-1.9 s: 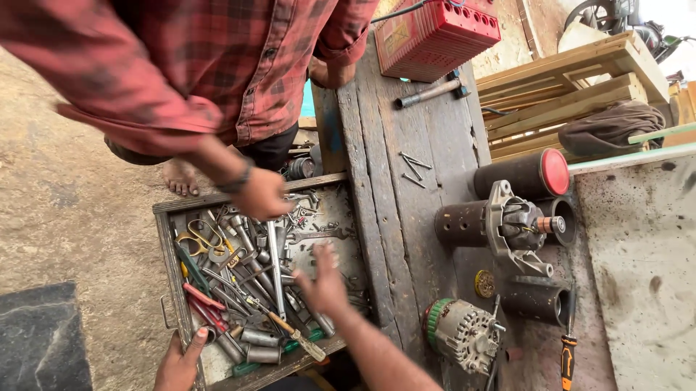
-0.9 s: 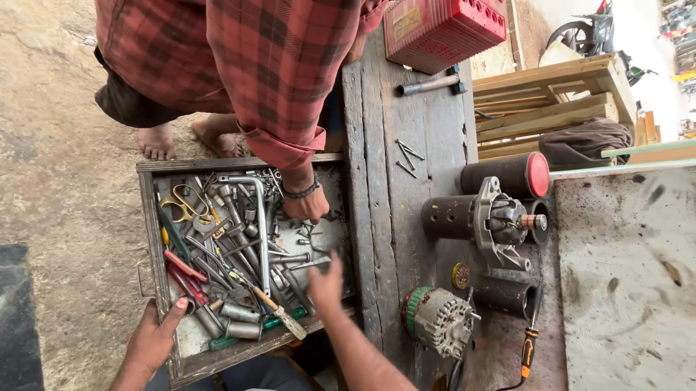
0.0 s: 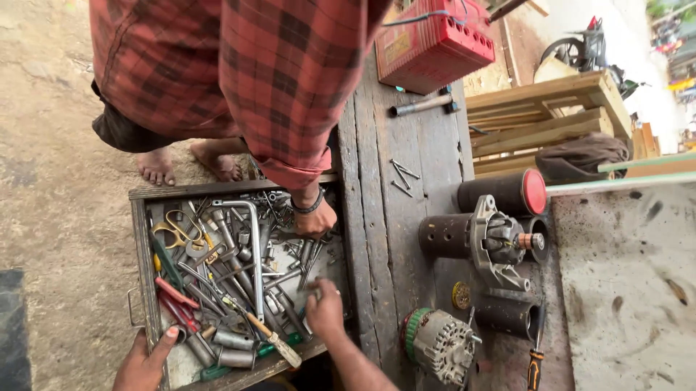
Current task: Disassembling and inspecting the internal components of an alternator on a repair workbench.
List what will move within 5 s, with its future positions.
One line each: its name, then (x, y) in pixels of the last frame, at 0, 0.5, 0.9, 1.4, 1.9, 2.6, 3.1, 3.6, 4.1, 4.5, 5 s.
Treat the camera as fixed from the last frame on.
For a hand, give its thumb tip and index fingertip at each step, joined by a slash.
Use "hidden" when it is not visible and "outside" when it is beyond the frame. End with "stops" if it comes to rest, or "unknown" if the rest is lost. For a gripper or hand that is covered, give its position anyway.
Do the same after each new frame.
left hand: (174, 329)/(158, 324) (171, 329)/(155, 329) (174, 330)/(159, 326) (173, 327)/(158, 322) (171, 328)/(152, 325) (303, 306)/(295, 277) (283, 339)/(270, 318) (285, 339)/(276, 318) (275, 342)/(266, 328) (262, 345)/(252, 331) (263, 341)/(251, 323)
right hand: (315, 292)/(315, 286) (330, 248)/(339, 242) (328, 247)/(334, 245) (324, 271)/(338, 261) (326, 263)/(330, 260) (448, 363)/(449, 354) (466, 331)/(468, 323) (461, 352)/(466, 341) (423, 358)/(429, 350) (430, 343)/(434, 338) (418, 350)/(425, 342)

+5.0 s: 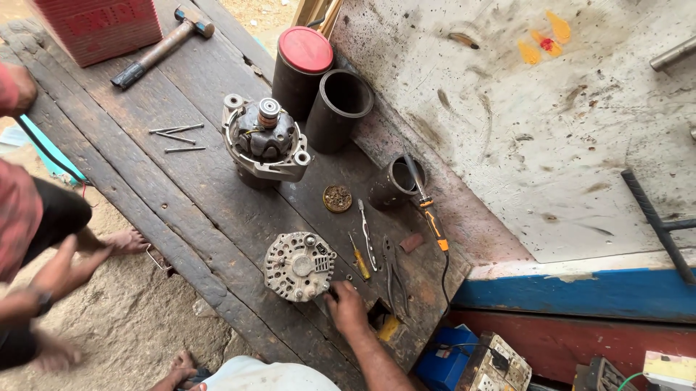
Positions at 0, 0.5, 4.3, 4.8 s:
left hand: (208, 379)/(199, 369) (209, 375)/(201, 363) (209, 362)/(193, 351) (294, 316)/(274, 240)
right hand: (326, 296)/(331, 283) (339, 259)/(340, 250) (310, 257)/(323, 247) (303, 246)/(323, 254)

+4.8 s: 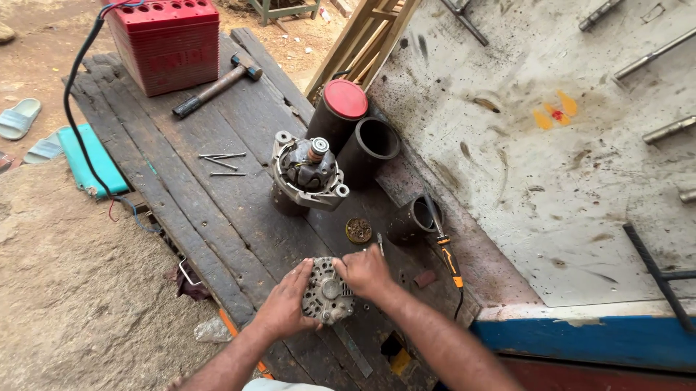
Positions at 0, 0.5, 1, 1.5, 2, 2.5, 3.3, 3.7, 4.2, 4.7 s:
right hand: (333, 264)/(351, 274) (333, 266)/(351, 272) (334, 268)/(349, 261) (336, 269)/(347, 260) (335, 269)/(347, 263) (338, 271)/(348, 265) (341, 267)/(354, 270) (343, 270)/(355, 268) (359, 253)/(368, 260) (337, 270)/(358, 273)

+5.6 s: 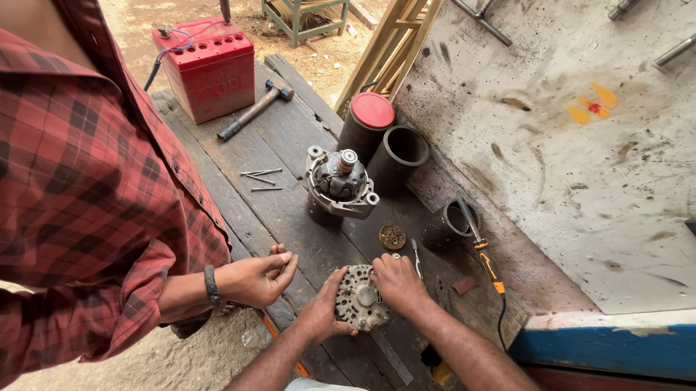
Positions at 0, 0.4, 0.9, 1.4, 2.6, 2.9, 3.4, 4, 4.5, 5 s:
small steel ring spanner: (395, 257) (398, 261) (397, 259) (394, 257) (401, 261) (407, 264) (400, 258) (399, 262) hidden hidden
right hand: (370, 277)/(382, 275) (367, 270)/(384, 276) (367, 270)/(383, 271) (369, 274)/(381, 271) (365, 276)/(383, 271) (368, 277)/(384, 267) (367, 278)/(373, 262) (364, 277)/(380, 269) (368, 277)/(375, 271) (374, 279)/(371, 272)

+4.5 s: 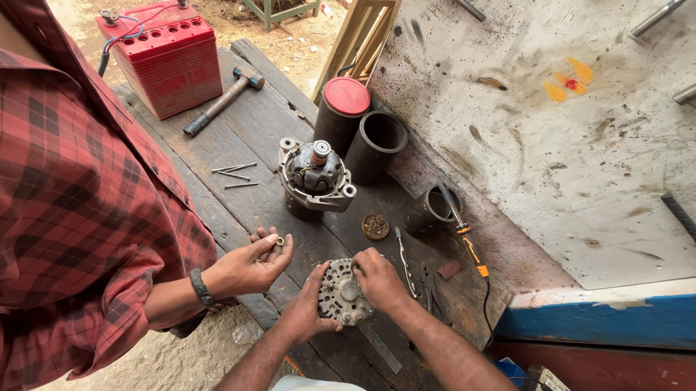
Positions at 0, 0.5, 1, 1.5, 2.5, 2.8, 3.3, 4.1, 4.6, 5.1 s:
small metal nut: hidden hidden (379, 276) (376, 275) (369, 288) (373, 285) (376, 292) (377, 282) (360, 260) (388, 293)
left hand: (341, 330)/(325, 261) (344, 331)/(327, 260) (354, 284)/(350, 256) (361, 278)/(359, 260) (360, 292)/(364, 273) (362, 295)/(363, 277) (360, 287)/(358, 272) (355, 279)/(354, 247) (332, 292)/(320, 252) (270, 339)/(262, 320)
right hand: (352, 271)/(359, 265) (358, 273)/(355, 267) (387, 269)/(383, 268) (378, 272)/(375, 269) (370, 287)/(361, 284) (375, 285)/(371, 283) (380, 291)/(382, 291) (379, 281)/(378, 279) (359, 262)/(357, 255) (391, 297)/(388, 288)

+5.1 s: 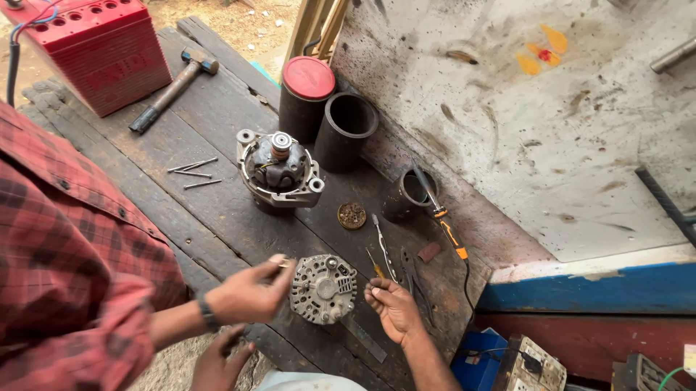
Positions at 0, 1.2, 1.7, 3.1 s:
small metal nut: (371, 288) (361, 269) (334, 270) hidden
left hand: (253, 347)/(242, 328) (246, 389)/(234, 377) outside/(225, 385) outside/(221, 381)
right hand: (374, 292)/(371, 283) (363, 269)/(362, 260) (339, 276)/(335, 266) (324, 267)/(350, 268)

